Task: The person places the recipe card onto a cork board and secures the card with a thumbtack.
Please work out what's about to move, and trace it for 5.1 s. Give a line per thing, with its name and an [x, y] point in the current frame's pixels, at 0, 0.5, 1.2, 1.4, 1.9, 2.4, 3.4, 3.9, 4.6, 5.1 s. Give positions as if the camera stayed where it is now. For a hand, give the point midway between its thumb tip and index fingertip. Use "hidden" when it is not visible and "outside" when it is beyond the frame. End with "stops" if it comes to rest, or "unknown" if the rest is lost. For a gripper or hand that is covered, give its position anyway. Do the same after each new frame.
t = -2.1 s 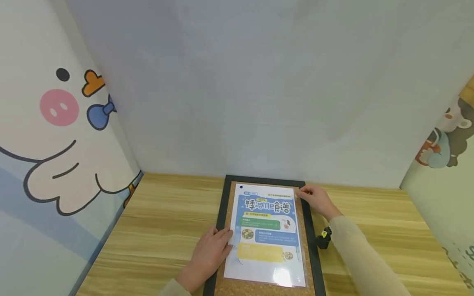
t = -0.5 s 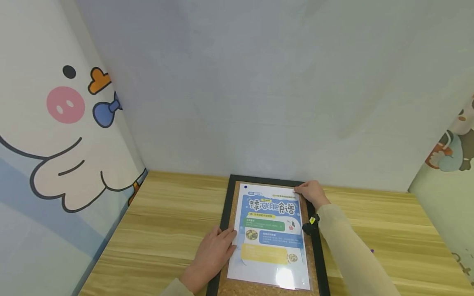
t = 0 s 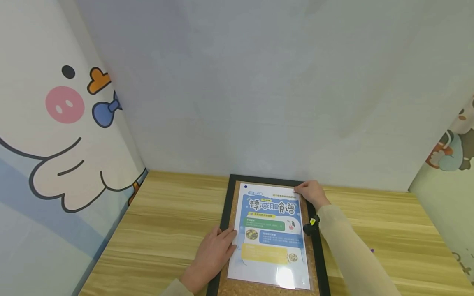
right hand: [290, 189] [291, 189] [291, 189] [291, 189] [291, 189] [292, 189] [307, 196] [317, 205] [332, 217] [345, 226]

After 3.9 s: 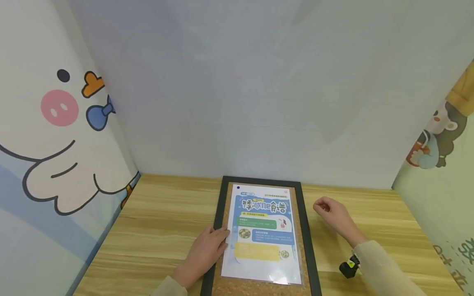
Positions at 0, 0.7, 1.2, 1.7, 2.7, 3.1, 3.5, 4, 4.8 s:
purple thumbtack: [359, 245] [359, 245] [359, 245] [359, 245] [360, 245] [361, 245] [361, 244] [358, 244] [334, 243]
right hand: [307, 204] [321, 215] [333, 223] [347, 231] [350, 237] [351, 238] [351, 238] [347, 237] [325, 237]

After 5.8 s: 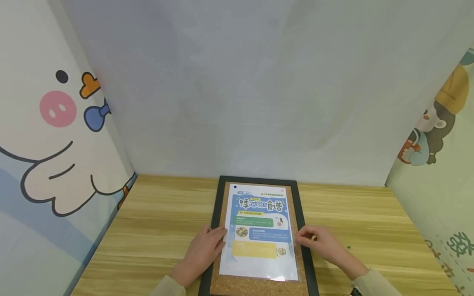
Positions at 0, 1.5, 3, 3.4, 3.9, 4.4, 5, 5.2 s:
purple thumbtack: [297, 239] [249, 257] [228, 266] stops
right hand: [289, 235] [245, 249] [225, 259] stops

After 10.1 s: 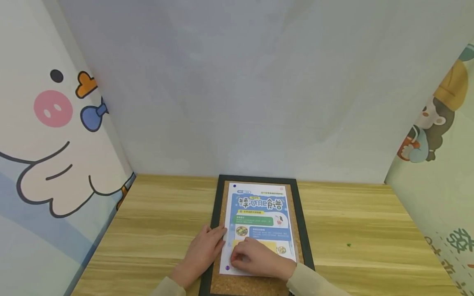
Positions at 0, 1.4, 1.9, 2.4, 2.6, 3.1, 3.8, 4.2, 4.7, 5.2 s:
green thumbtack: [349, 244] [349, 244] [349, 244] [349, 244] [349, 244] [348, 242] [348, 244] [348, 245] [338, 247] [328, 250]
right hand: [229, 258] [305, 235] [326, 231] [339, 232] [340, 234] [339, 237] [340, 238] [339, 238] [328, 241] [319, 244]

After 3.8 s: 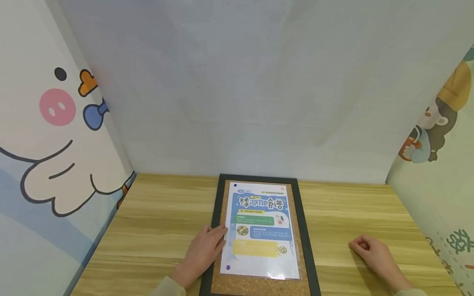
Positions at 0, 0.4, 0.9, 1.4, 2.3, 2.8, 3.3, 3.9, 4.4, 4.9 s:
green thumbtack: [350, 244] [349, 245] [339, 247] [329, 249] [308, 258] [298, 265] [293, 268] stops
right hand: [341, 238] [340, 239] [330, 241] [320, 244] [301, 252] [289, 260] [285, 263] stops

